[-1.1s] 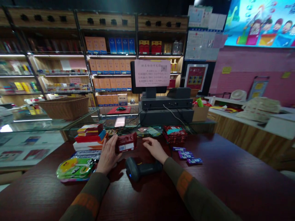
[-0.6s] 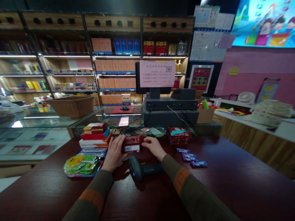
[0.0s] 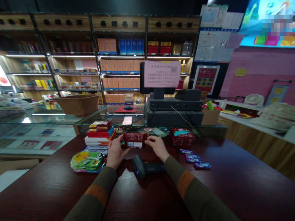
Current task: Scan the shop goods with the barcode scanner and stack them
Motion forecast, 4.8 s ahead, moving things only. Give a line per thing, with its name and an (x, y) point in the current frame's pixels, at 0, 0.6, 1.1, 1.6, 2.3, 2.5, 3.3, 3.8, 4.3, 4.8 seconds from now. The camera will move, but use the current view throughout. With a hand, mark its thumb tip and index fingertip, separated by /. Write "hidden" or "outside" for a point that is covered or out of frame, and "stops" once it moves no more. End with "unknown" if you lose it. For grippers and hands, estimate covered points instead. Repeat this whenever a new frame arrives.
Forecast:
red and teal snack packet: (135, 141) (133, 138) (131, 140) (134, 141) (131, 138) (129, 138) (125, 135) (126, 137) stops
left hand: (128, 147)/(122, 134) (128, 146)/(124, 137) (121, 140)/(124, 139) (127, 142)/(126, 144) (126, 140)/(124, 138) (123, 139)/(122, 137) (120, 138)/(122, 132) stops
right hand: (145, 141)/(145, 142) (144, 138)/(143, 139) (143, 137)/(141, 137) (142, 132)/(139, 133) (140, 134)/(138, 134) (139, 135)/(136, 133) (130, 134)/(128, 133) (130, 134)/(127, 137) unknown

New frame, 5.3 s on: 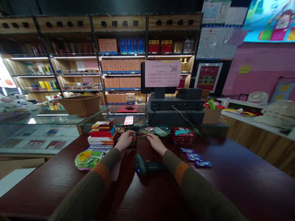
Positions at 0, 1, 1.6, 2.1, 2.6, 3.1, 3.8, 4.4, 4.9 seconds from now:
red and teal snack packet: (183, 131) (183, 131) (182, 132) (183, 131) (179, 129) (160, 130) (147, 138) (145, 138) (144, 140)
left hand: (131, 138)/(135, 133) (168, 136)/(170, 129) (172, 137)/(175, 129) (174, 137)/(178, 132) (172, 134)/(178, 131) (153, 134)/(157, 129) (139, 141)/(139, 136) (137, 137)/(135, 136) (141, 149)/(136, 129)
right hand: (147, 136)/(145, 134) (193, 131)/(190, 128) (191, 131)/(188, 129) (191, 132)/(187, 130) (189, 134)/(183, 126) (172, 138)/(168, 128) (156, 140)/(155, 136) (152, 137)/(153, 137) (151, 135)/(150, 137)

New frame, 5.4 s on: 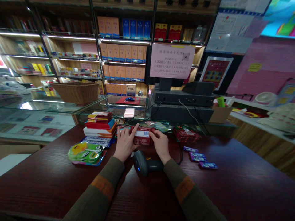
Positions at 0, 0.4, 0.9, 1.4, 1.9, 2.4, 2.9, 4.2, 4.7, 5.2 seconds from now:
red and teal snack packet: (142, 136) (142, 136) (139, 136) (132, 136) (128, 138) (128, 137) (128, 137) (128, 137) (131, 138) (134, 137)
black handheld barcode scanner: (147, 164) (147, 164) (147, 164) (147, 164) (145, 161) (147, 153) (146, 155) (149, 162) stops
left hand: (138, 143)/(137, 124) (138, 142)/(138, 127) (136, 142)/(137, 128) (127, 143)/(129, 128) (123, 146)/(126, 130) (122, 145)/(124, 129) (122, 145)/(125, 129) (123, 144)/(125, 129) (126, 144)/(128, 129) (128, 144)/(130, 129)
right hand: (150, 132)/(150, 134) (150, 132)/(149, 134) (150, 134)/(148, 129) (150, 154)/(148, 143) (153, 177)/(149, 159) (154, 164)/(150, 151) (154, 166)/(150, 155) (156, 150)/(151, 148) (147, 139)/(145, 135) (142, 140)/(143, 139)

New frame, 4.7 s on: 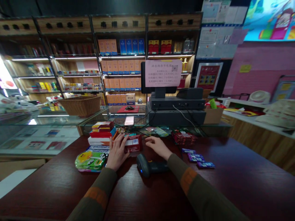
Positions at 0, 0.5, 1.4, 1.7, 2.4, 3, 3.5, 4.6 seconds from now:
red and teal snack packet: (132, 144) (135, 143) (134, 136) (132, 133) (128, 135) stops
left hand: (127, 150)/(129, 135) (129, 149)/(131, 135) (125, 137)/(123, 128) (123, 134)/(123, 134) (115, 139)/(122, 136) (119, 143)/(125, 134) (120, 140)/(124, 135) (125, 139)/(129, 136)
right hand: (146, 143)/(145, 140) (142, 145)/(143, 144) (144, 136)/(145, 137) (143, 134)/(143, 135) (140, 133)/(136, 134) (133, 143)/(134, 136) (134, 141)/(134, 136) (144, 142)/(143, 136)

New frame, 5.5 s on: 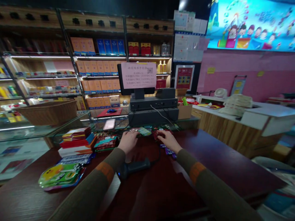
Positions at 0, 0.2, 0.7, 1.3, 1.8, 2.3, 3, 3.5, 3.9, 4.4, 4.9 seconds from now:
red and green snack packet: (161, 133) (161, 133) (161, 133) (162, 132) (162, 133) (156, 130) (131, 136) (121, 141) (122, 142) (121, 143) (120, 144)
left hand: (136, 139)/(140, 134) (143, 138)/(146, 133) (151, 137)/(154, 130) (152, 136)/(156, 131) (151, 137)/(158, 133) (145, 133)/(148, 129) (122, 138)/(123, 137) (111, 141)/(112, 140) (112, 143)/(108, 136) (116, 152)/(110, 134) (114, 152)/(111, 136)
right hand: (158, 136)/(156, 132) (166, 135)/(163, 130) (172, 131)/(169, 128) (169, 130)/(167, 129) (176, 137)/(168, 131) (167, 133)/(164, 128) (142, 136)/(142, 136) (130, 139)/(132, 141) (129, 138)/(130, 141) (128, 139)/(129, 140) (126, 139)/(127, 141)

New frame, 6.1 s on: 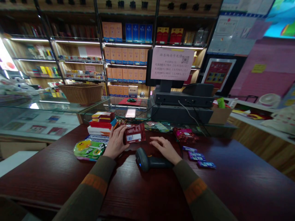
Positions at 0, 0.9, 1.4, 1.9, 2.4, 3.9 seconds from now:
red and green snack packet: (135, 134) (129, 136) (128, 133) (128, 133) (128, 133) (135, 136)
black handheld barcode scanner: (149, 161) (148, 159) (144, 156) (142, 159) (144, 159) (150, 160)
left hand: (127, 142)/(128, 127) (122, 144)/(122, 129) (123, 141)/(121, 127) (124, 140)/(121, 126) (123, 140)/(121, 126) (127, 144)/(128, 129)
right hand: (152, 142)/(150, 139) (154, 169)/(150, 157) (149, 165)/(144, 151) (148, 168)/(143, 156) (150, 167)/(144, 155) (145, 137)/(144, 133)

